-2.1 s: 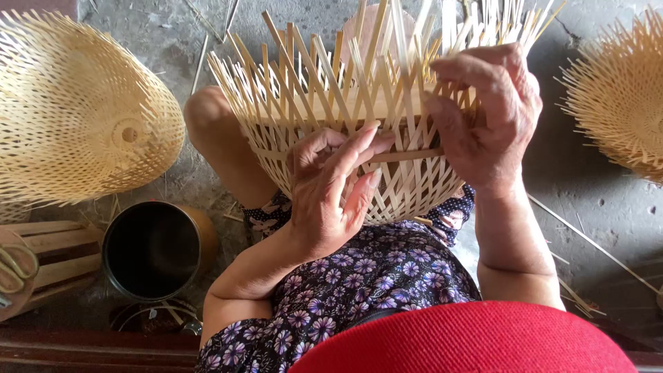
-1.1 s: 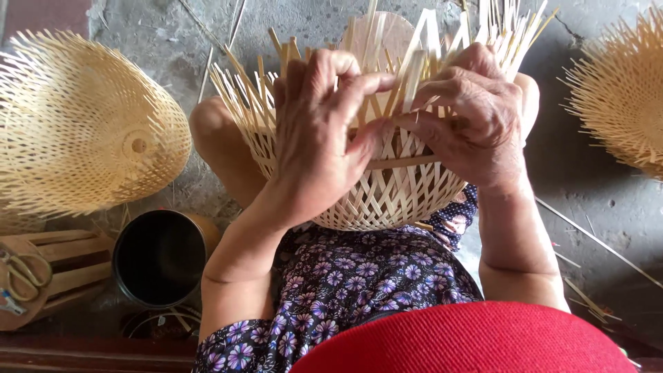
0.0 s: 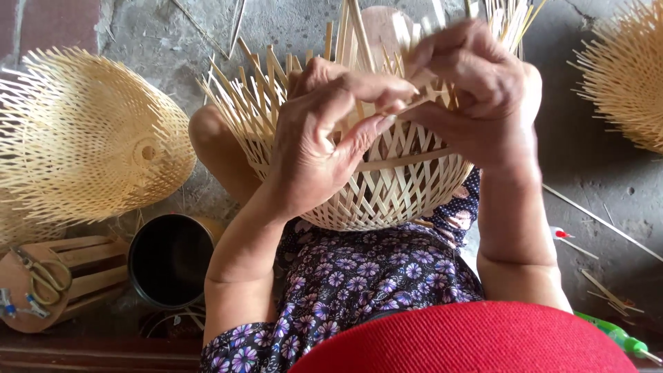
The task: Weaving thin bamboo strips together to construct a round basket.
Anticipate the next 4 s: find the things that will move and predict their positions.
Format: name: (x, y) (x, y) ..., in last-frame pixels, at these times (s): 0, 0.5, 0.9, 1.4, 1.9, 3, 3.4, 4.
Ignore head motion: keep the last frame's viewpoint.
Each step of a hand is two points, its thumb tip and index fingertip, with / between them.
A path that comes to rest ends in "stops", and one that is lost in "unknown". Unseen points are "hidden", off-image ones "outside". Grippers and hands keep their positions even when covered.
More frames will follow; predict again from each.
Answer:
partly woven bamboo basket with hoop band: (368, 141) (365, 139) (362, 140) (364, 137) (360, 140) (342, 153) stops
left hand: (396, 114)/(400, 93) (384, 97)/(384, 58) (370, 99)/(366, 63) (373, 148)/(365, 133) (376, 171)/(374, 137) (317, 148)/(305, 141) (333, 133)/(318, 109) (339, 131)/(322, 112)
right hand: (387, 106)/(410, 78) (409, 66)/(422, 67) (403, 80)/(420, 87) (415, 127)/(423, 103) (397, 114)/(406, 101) (340, 144)/(358, 120) (329, 168)/(336, 119) (356, 152)/(357, 126)

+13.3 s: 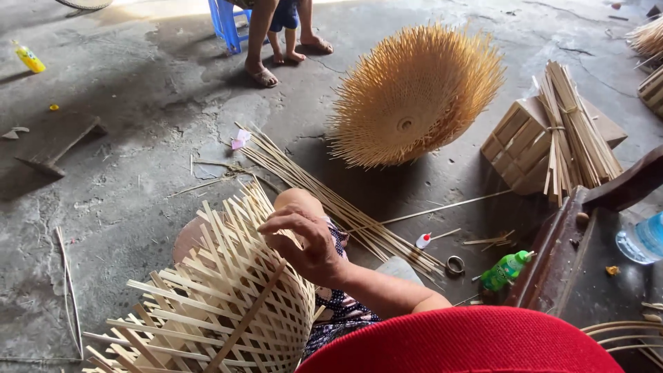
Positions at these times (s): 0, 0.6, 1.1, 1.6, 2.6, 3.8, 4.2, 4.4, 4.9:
partly woven bamboo basket with hoop band: (226, 306) (219, 317) (215, 309) (207, 328) (193, 338) (234, 294) (221, 328) (222, 333) (226, 355)
right hand: (269, 240)/(264, 228) (259, 261)/(257, 252) (246, 292)/(239, 273) (269, 294)/(247, 219) (202, 332)/(192, 294) (202, 304)/(178, 277) (216, 313)/(188, 286) (237, 324)/(202, 307) (217, 310)/(185, 297)

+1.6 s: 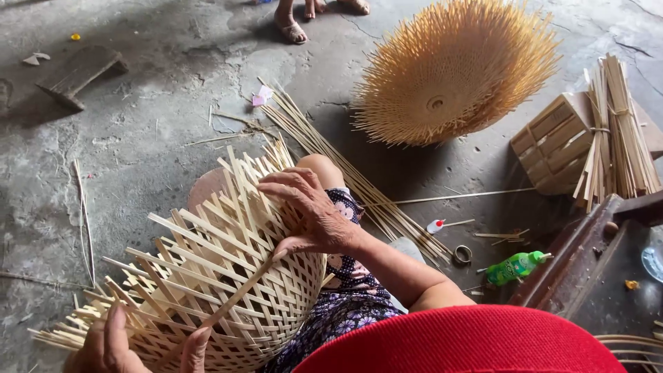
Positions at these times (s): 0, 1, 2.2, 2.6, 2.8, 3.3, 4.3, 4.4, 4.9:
partly woven bamboo basket with hoop band: (212, 290) (198, 300) (243, 260) (226, 293) (226, 297) (229, 319) (194, 317) (199, 310) (223, 322)
left hand: (197, 330)/(117, 309) (209, 319)/(188, 325) unknown
right hand: (278, 264)/(261, 185) (209, 296)/(200, 257) (209, 268)/(186, 237) (224, 278)/(196, 248) (247, 294)/(211, 272) (226, 277)/(194, 260) (214, 310)/(216, 288) (210, 298)/(213, 277) (215, 304)/(221, 289)

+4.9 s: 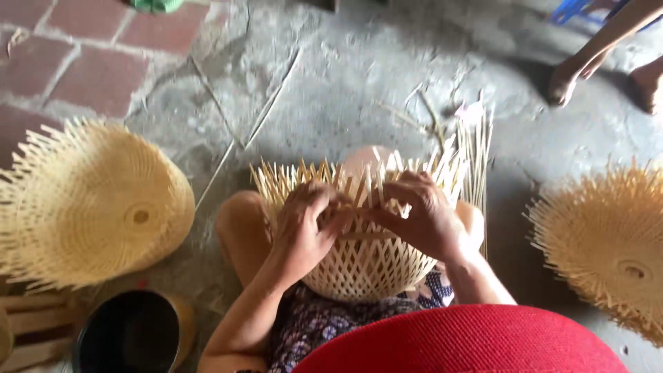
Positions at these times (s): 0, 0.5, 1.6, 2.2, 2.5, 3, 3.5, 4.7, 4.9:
partly woven bamboo basket with hoop band: (360, 230) (365, 213) (366, 214) (368, 215) (376, 207) (374, 212) (375, 212) (388, 212) (382, 213)
left hand: (345, 211)/(345, 193) (351, 203)/(350, 177) (362, 218)/(361, 209) (388, 210)/(381, 182) (388, 222)/(392, 214) (384, 204)/(384, 199) (397, 205)/(402, 194) (411, 210)/(419, 200) (403, 201)/(410, 181)
right hand: (364, 213)/(376, 207) (387, 215)/(387, 197) (384, 209)/(389, 198) (405, 229)/(403, 215) (408, 204)/(407, 180) (397, 208)/(408, 200) (421, 209)/(429, 202) (424, 209)/(429, 202) (447, 203)/(452, 193)

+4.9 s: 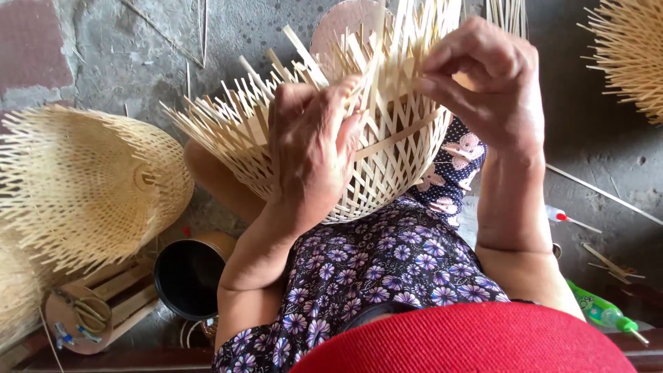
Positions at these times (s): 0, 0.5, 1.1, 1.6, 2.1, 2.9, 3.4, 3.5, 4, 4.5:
partly woven bamboo basket with hoop band: (331, 137) (326, 132) (334, 136) (320, 161) (314, 165) (315, 160) (318, 165) (323, 156) stops
left hand: (361, 107)/(354, 80) (206, 143)/(167, 118) (210, 146)/(171, 127) (291, 165)/(278, 162) (298, 164)/(284, 166) (325, 161)/(314, 172) (335, 154)/(321, 155) (336, 159)/(328, 163) (344, 155)/(338, 142) (341, 128)/(336, 108)
right hand: (418, 93)/(425, 72) (495, 60)/(485, 26) (487, 34)/(496, 7) (324, 150)/(335, 125) (310, 156)/(314, 118) (327, 151)/(327, 132) (354, 158)/(340, 128) (352, 126)/(344, 102) (365, 126)/(351, 106) (364, 99)/(352, 76)

